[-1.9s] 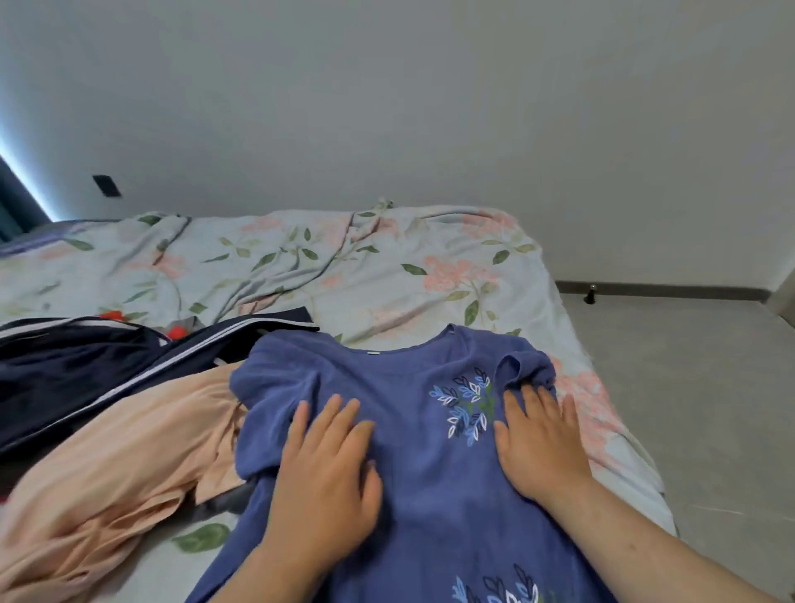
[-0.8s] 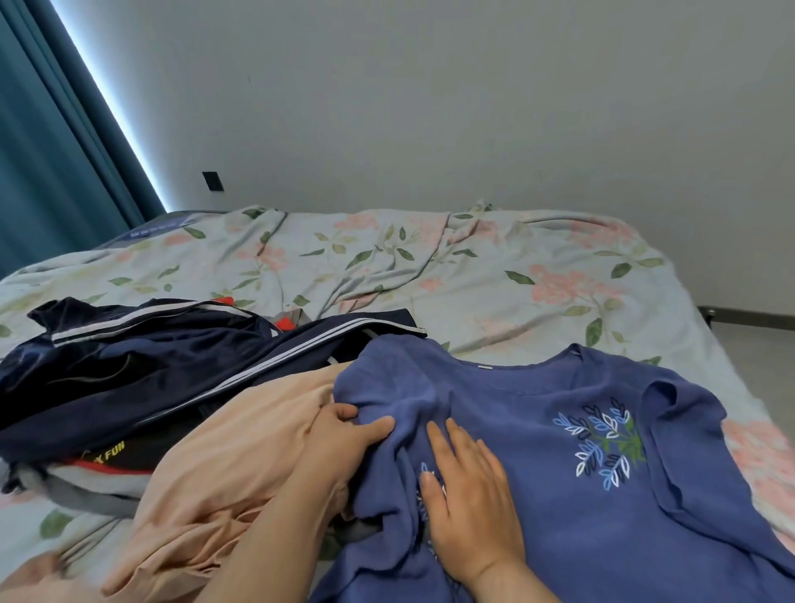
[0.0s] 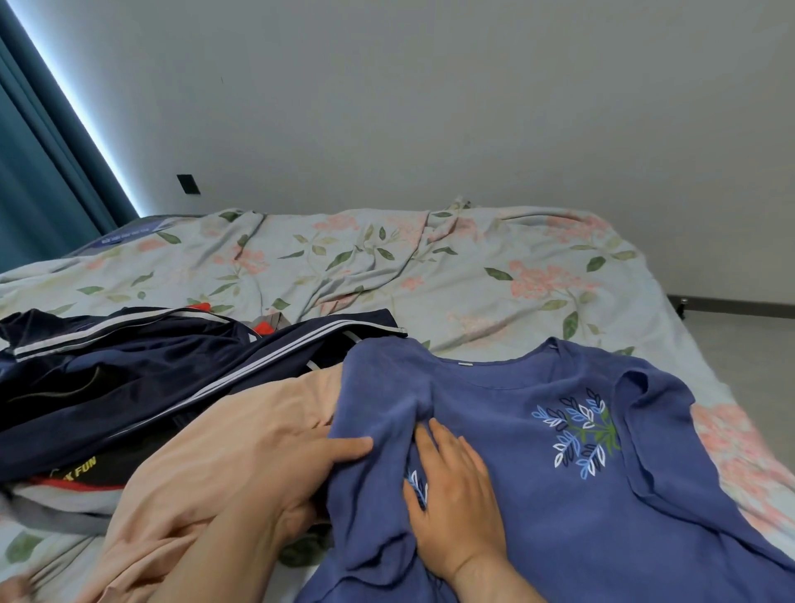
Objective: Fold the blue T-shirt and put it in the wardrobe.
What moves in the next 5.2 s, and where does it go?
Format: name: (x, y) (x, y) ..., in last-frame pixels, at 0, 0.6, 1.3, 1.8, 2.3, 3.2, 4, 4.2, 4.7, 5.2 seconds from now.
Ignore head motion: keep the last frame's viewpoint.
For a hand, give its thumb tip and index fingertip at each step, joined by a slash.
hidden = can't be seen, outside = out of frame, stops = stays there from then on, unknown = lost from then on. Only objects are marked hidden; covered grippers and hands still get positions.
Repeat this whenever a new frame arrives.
blue embroidered T-shirt: (528, 504) (523, 503) (534, 506) (526, 509) (514, 485) (518, 556) outside outside outside outside
left hand: (376, 446)/(374, 440) (297, 379)/(298, 391) (373, 385)/(384, 366) (402, 381)/(391, 367) (395, 383)/(362, 344) (373, 384)/(367, 384) outside outside (362, 592)/(356, 581) (364, 453)/(353, 448)
right hand: (400, 476)/(413, 419) (400, 477)/(415, 413) (413, 472)/(427, 415) (421, 471)/(431, 430) (500, 419)/(485, 417) (667, 442)/(676, 443) outside unknown

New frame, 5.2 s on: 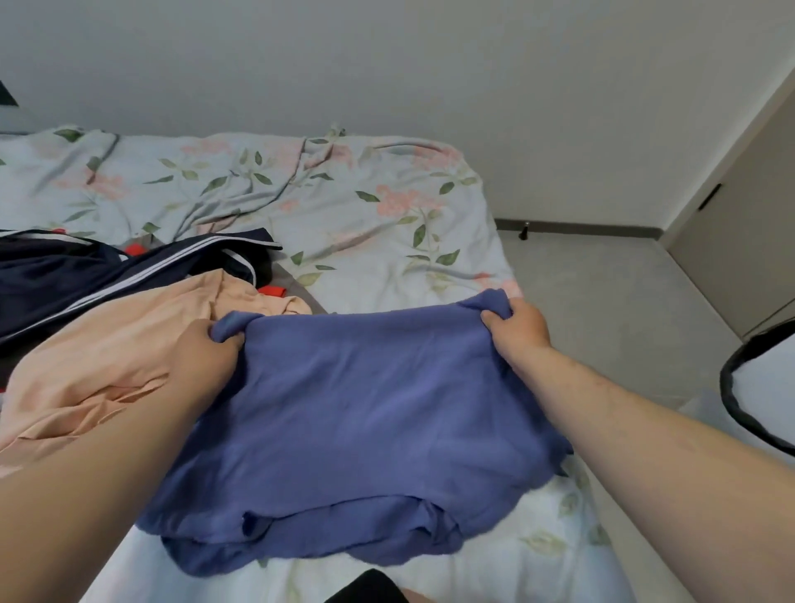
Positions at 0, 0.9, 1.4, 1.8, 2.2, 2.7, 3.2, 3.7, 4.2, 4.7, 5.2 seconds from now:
blue embroidered T-shirt: (360, 423) (349, 414) (326, 408) (280, 423) (270, 431) (263, 455) (245, 573) (265, 487) (276, 467) (287, 506) (550, 525)
left hand: (243, 334)/(234, 334) (472, 379)/(455, 391) (463, 361)/(456, 368) unknown
right hand: (486, 313)/(491, 314) (508, 474)/(501, 459) (476, 460)/(501, 472) (222, 466)/(231, 486) (333, 469)/(328, 459) (358, 494)/(332, 490) (388, 585)/(349, 568) (360, 449)/(342, 427) (333, 444)/(371, 410) (362, 481)/(361, 461) (674, 522)/(654, 487)

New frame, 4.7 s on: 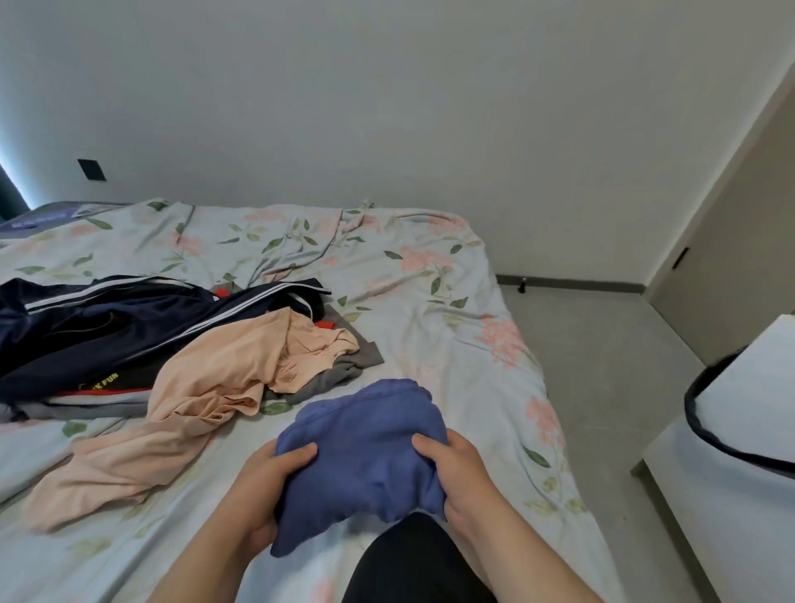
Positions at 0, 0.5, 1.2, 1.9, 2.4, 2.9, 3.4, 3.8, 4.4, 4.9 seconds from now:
blue embroidered T-shirt: (360, 458) (526, 446) (617, 437) outside outside outside outside outside hidden hidden
left hand: (324, 451)/(325, 430) (494, 447)/(481, 410) (581, 407)/(579, 404) outside outside outside outside outside unknown
right hand: (409, 444)/(407, 434) (609, 447)/(599, 431) (674, 436)/(672, 420) outside outside outside outside outside unknown

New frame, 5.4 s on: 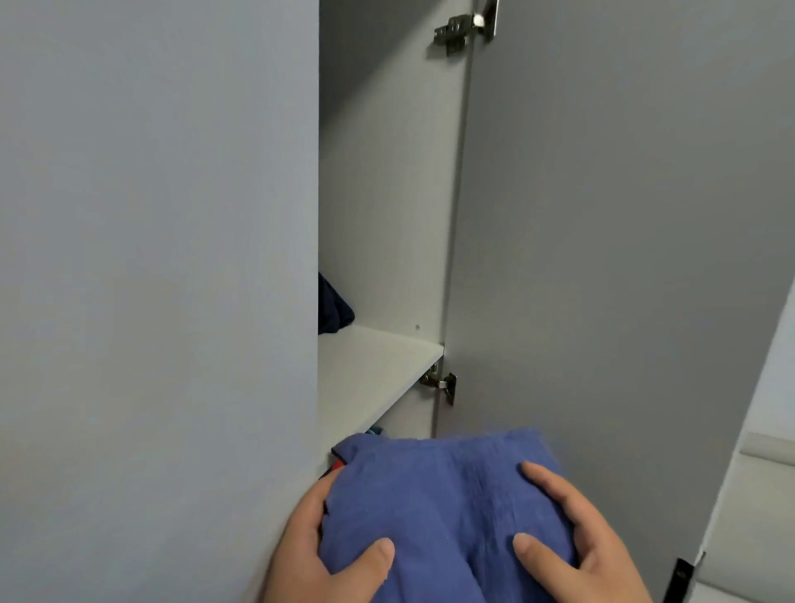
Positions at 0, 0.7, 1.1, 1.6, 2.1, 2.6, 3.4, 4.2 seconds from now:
blue embroidered T-shirt: (447, 516) (404, 320) (363, 360) (348, 362) (343, 344) (356, 345) (356, 345) hidden
left hand: (374, 547)/(364, 491) (381, 327)/(354, 300) (370, 362)/(302, 324) unknown
right hand: (510, 555)/(512, 479) (463, 322)/(458, 284) (412, 322)/(405, 310) (378, 351)/(377, 348) (366, 341)/(369, 330) (433, 406)/(436, 365) outside outside

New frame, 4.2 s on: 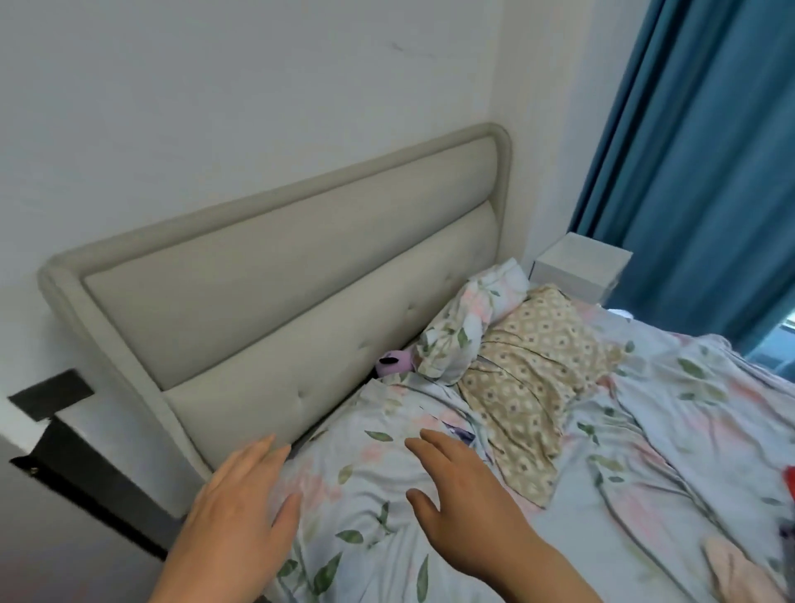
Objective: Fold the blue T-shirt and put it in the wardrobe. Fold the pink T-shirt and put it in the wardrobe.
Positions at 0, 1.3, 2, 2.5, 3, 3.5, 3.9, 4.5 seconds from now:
pink T-shirt with cartoon print: (743, 574) (743, 574) (743, 574) (743, 574) (743, 574) outside outside outside
left hand: (301, 476)/(286, 425) (624, 570)/(628, 503) outside outside outside outside outside outside
right hand: (406, 485)/(401, 430) outside outside outside outside outside outside outside

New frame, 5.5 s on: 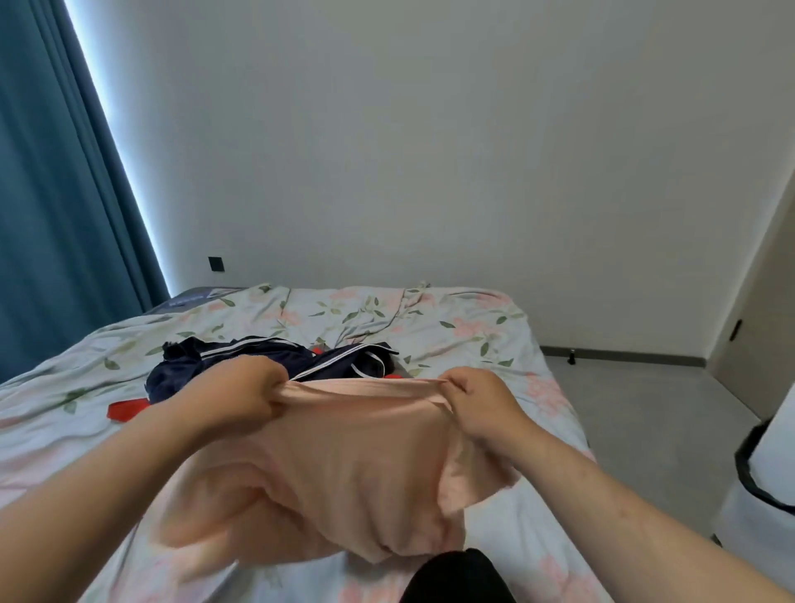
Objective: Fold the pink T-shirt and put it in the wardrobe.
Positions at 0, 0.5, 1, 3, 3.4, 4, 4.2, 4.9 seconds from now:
pink T-shirt with cartoon print: (342, 466) (387, 415) (404, 369) hidden hidden (396, 435) (396, 435) (395, 415)
left hand: (267, 402)/(264, 405) (283, 342)/(266, 343) (291, 251)/(287, 264) unknown
right hand: (441, 384)/(441, 406) (506, 331)/(525, 340) (591, 307)/(576, 314) unknown

